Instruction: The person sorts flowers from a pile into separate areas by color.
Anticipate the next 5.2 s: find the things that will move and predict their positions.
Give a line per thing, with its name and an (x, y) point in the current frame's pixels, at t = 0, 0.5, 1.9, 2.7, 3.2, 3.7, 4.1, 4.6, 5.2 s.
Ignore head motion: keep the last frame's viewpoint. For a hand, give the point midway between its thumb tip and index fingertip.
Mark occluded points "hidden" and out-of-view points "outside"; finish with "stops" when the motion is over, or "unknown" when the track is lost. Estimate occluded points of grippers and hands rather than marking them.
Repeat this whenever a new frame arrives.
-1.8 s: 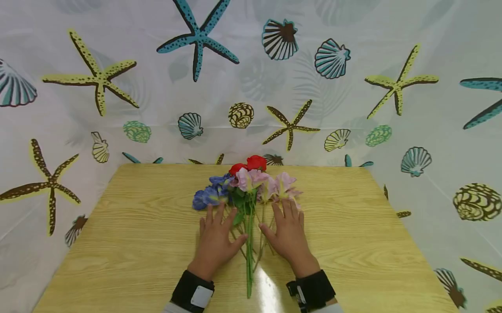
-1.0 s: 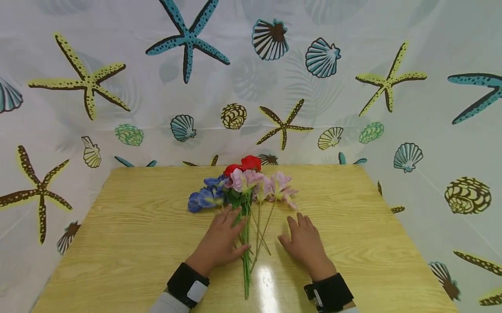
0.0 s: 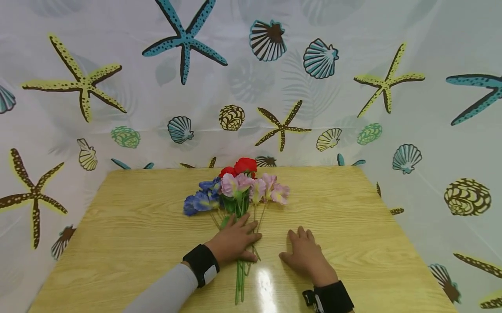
pink flower: (236, 187) (210, 187) (147, 185) (150, 185) (153, 182) (158, 174) (182, 180) (229, 185) (249, 190)
pink flower: (275, 190) (252, 190) (193, 182) (200, 182) stops
pink flower: (257, 191) (234, 191) (177, 185) stops
red rose: (227, 172) (205, 173) (144, 173) stops
red rose: (246, 165) (223, 167) (164, 164) stops
blue flower: (200, 203) (175, 205) (112, 210) stops
blue flower: (210, 186) (185, 187) (121, 191) stops
left hand: (261, 242) (236, 243) (184, 234) (172, 216) (163, 217) (180, 213) (201, 219) (233, 231) (246, 240)

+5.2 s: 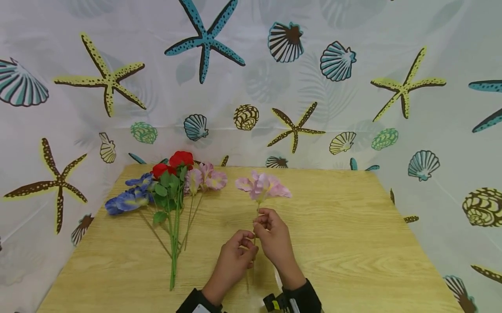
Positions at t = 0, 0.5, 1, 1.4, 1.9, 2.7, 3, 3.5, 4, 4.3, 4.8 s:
pink flower: (261, 189) (263, 191) (271, 194) (299, 192) (333, 192) (368, 194) (368, 196) (377, 202) stops
red rose: (163, 170) (163, 170) (163, 170) (163, 170) (163, 170) (163, 171) (163, 171) (162, 171) (159, 167) (162, 161) (169, 153)
left hand: (258, 238) (256, 237) (233, 234) (205, 227) (179, 225) (180, 234) (179, 235) (176, 232) (173, 232) (172, 231) (176, 228)
right hand: (256, 214) (259, 216) (269, 217) (302, 213) (337, 212) (371, 212) (374, 214) (372, 215) (372, 217) (367, 214) (358, 211)

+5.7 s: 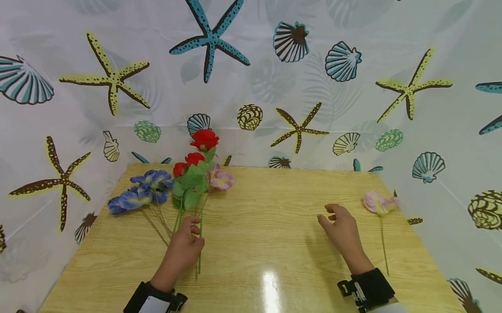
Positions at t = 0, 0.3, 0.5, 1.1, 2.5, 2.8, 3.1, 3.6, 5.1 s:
red rose: (204, 140) (222, 140) (234, 141) (263, 150) (288, 159) (301, 164) (326, 170) (338, 174) (336, 178)
left hand: (207, 225) (221, 227) (233, 230) (252, 241) (253, 241) (243, 238) (220, 229) (201, 226) (161, 231)
right hand: (318, 208) (301, 209) (283, 211) (257, 214) (287, 213) (304, 213) (330, 215) (342, 215) (356, 214)

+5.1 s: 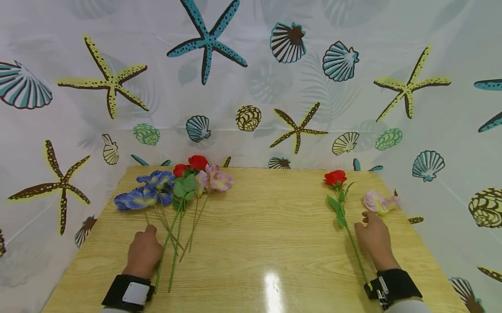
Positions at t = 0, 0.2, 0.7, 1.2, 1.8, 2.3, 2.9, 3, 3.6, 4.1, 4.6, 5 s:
blue flower: (136, 199) (136, 199) (134, 195) (122, 185) (168, 170) (198, 171) (255, 181) (260, 181) (268, 186) (268, 185) (286, 182) (297, 183)
left hand: (161, 233) (155, 234) (152, 239) (149, 226) (185, 219) (218, 225) (252, 238) (256, 240) (263, 245) (262, 244) (234, 231) (213, 227)
right hand: (356, 214) (356, 215) (355, 215) (353, 215) (341, 214) (310, 213) (264, 211) (261, 211) (264, 212) (266, 212) (290, 206) (302, 203)

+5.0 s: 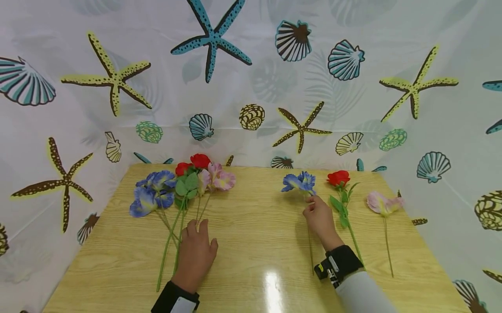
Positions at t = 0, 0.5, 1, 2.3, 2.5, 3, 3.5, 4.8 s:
pink flower: (222, 179) (222, 179) (222, 178) (217, 165) (224, 164) (251, 171) (273, 178) (332, 169)
left hand: (215, 226) (210, 228) (210, 228) (209, 226) (217, 226) (240, 238) (253, 246) (230, 238)
right hand: (305, 203) (309, 202) (310, 201) (307, 211) (302, 211) (278, 216) (260, 213) (327, 204)

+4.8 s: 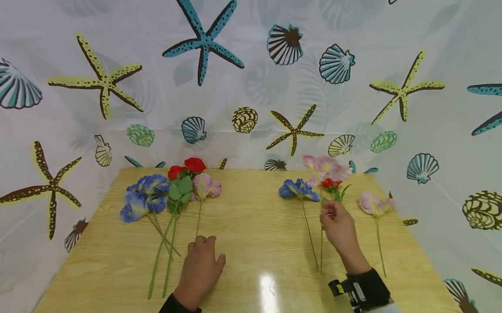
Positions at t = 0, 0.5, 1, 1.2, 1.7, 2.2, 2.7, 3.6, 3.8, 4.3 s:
pink flower: (325, 171) (385, 174) (387, 189) (389, 194) (369, 195) stops
pink flower: (205, 188) (205, 188) (206, 188) (210, 189) (211, 189) (211, 190) (215, 184) (227, 176) (242, 181) (255, 187)
left hand: (223, 242) (206, 235) (200, 230) (201, 231) (201, 231) (200, 233) (209, 231) (229, 234) (240, 241) (254, 252)
right hand: (320, 205) (380, 208) (389, 219) (389, 222) (382, 222) (380, 218) (364, 210) (306, 205) (282, 211) (255, 219)

